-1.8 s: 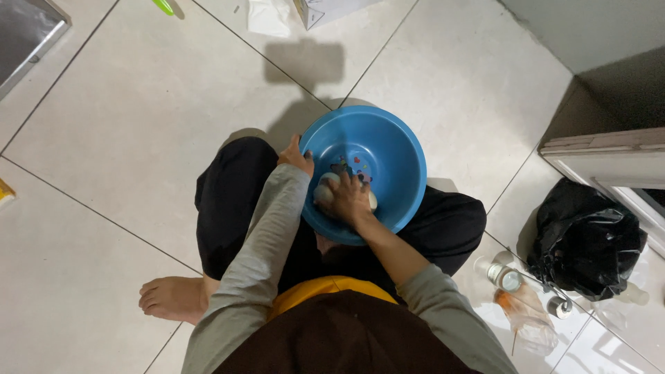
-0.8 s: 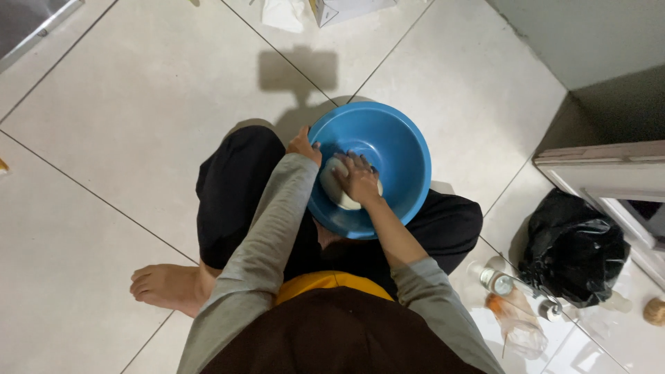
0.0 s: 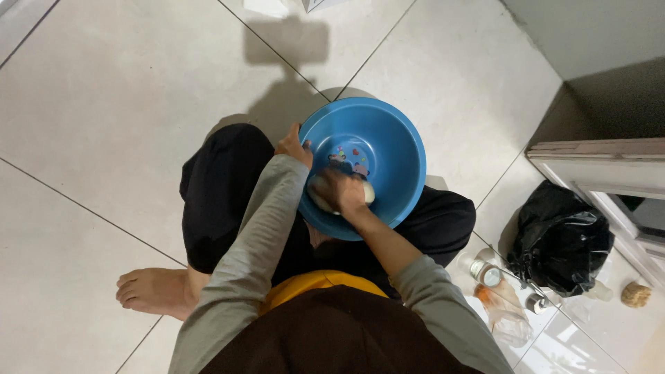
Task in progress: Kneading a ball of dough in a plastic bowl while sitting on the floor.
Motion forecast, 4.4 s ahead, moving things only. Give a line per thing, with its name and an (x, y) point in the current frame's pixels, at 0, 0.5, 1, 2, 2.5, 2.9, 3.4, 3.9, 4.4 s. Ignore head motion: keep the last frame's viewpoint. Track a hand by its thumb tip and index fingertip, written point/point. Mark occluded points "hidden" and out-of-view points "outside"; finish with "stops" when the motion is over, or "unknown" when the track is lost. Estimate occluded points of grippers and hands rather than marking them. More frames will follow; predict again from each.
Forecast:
ball of white dough: (341, 191) (345, 176) (347, 197) (348, 176) (347, 179) (351, 205) (349, 197) (351, 172) (349, 193)
right hand: (318, 186)/(324, 180) (343, 131)/(350, 132) (329, 176)/(329, 173) (328, 161)/(344, 137) (337, 157)/(341, 149) (338, 208)/(342, 203) (327, 199)/(338, 189) (344, 135)/(356, 134) (321, 202)/(328, 176)

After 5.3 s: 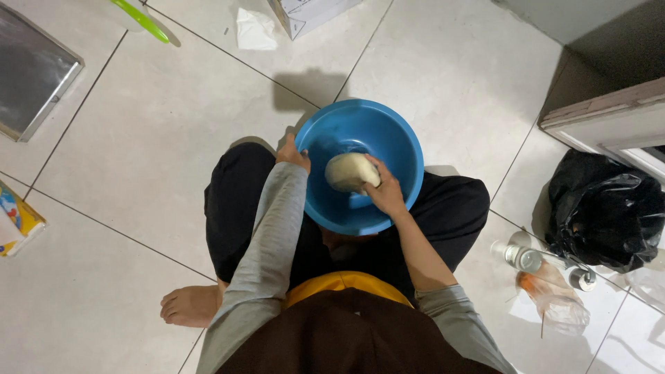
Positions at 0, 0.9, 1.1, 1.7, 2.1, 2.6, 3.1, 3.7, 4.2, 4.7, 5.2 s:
ball of white dough: (352, 172) (343, 184) (343, 176) (347, 160) (344, 184) (343, 174) (345, 173) (365, 186) (357, 155) (347, 189) (363, 170)
right hand: (365, 186)/(367, 154) (320, 203)/(324, 184) (318, 182)/(328, 166) (335, 129)/(341, 133) (335, 185)/(335, 178) (332, 169)/(338, 156) (323, 163)/(328, 154) (373, 184)/(377, 172) (340, 126)/(362, 130) (330, 205)/(329, 199) (370, 148)/(383, 147)

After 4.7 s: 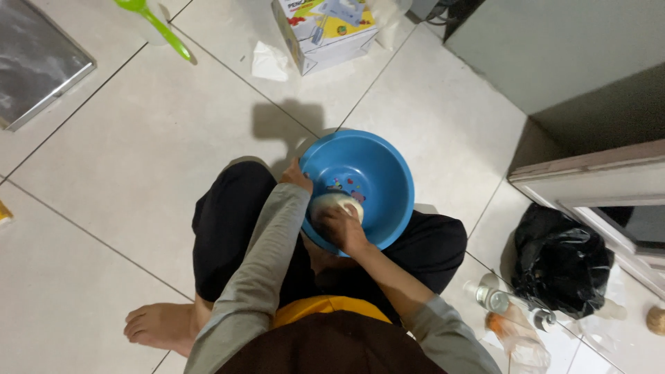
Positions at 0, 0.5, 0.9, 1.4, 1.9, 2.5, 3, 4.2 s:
ball of white dough: (337, 212) (351, 197) (341, 188) (347, 214) (360, 179) (337, 194) (364, 196) (364, 188)
right hand: (319, 226)/(319, 221) (361, 177)/(371, 179) (330, 166)/(333, 160) (344, 237)/(353, 227) (365, 160)/(373, 157) (314, 207)/(313, 199) (372, 189)/(385, 185) (376, 177)/(383, 165)

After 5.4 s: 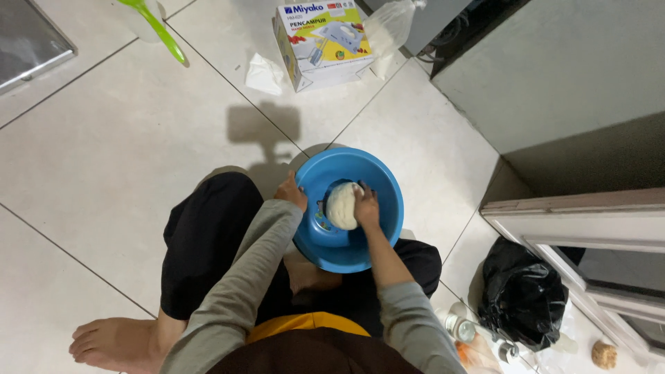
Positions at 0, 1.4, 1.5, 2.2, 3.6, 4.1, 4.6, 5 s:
ball of white dough: (345, 206) (328, 203) (327, 213) (334, 200) (334, 219) (329, 196) (341, 225) (356, 186)
right hand: (355, 188)/(361, 183) (306, 212)/(309, 191) (314, 235)/(312, 218) (315, 175)/(326, 175) (329, 237)/(334, 215) (317, 197)/(323, 177) (342, 231)/(348, 214) (355, 207)/(360, 202)

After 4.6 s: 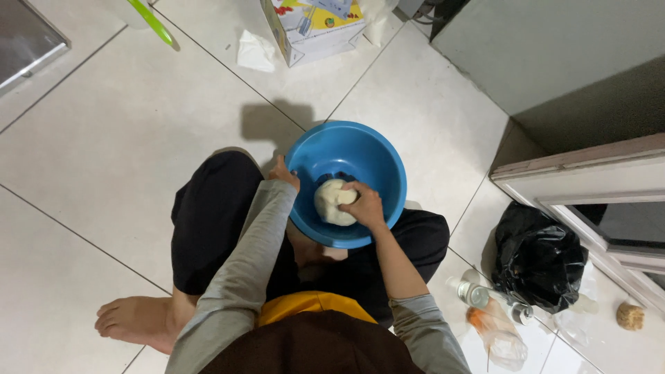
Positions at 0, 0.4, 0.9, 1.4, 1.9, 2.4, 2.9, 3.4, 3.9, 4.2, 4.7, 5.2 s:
ball of white dough: (337, 202) (347, 161) (331, 182) (327, 190) (329, 173) (330, 199) (345, 206) (329, 179) (325, 186) (325, 189) (318, 195) (332, 212)
right hand: (338, 208)/(344, 190) (348, 183)/(352, 178) (347, 156)/(348, 152) (304, 202)/(310, 182) (315, 160)/(318, 149) (311, 181)/(323, 187) (347, 181)/(352, 198) (311, 187)/(320, 191) (304, 190)/(318, 201) (308, 218)/(317, 202) (326, 196)/(315, 186) (310, 205)/(311, 185)

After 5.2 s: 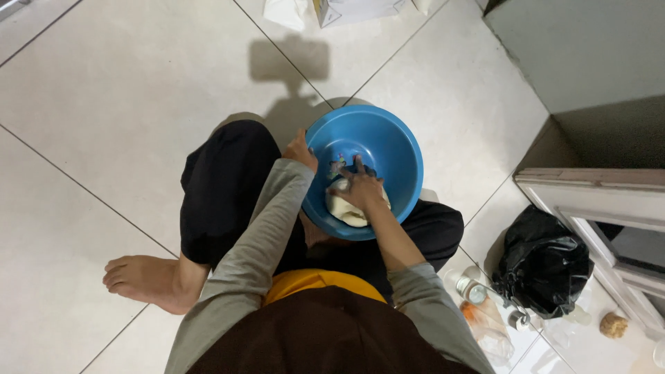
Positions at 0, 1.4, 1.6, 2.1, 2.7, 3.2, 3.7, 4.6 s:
ball of white dough: (355, 202) (350, 197) (350, 202) (347, 196) (355, 163) (352, 186) (347, 180) (348, 181)
right hand: (334, 191)/(336, 170) (346, 225)/(345, 218) (364, 216)/(370, 199) (330, 185)/(344, 172) (344, 179)/(348, 167) (341, 229)/(339, 226) (352, 141)/(359, 155) (320, 172)/(330, 160)

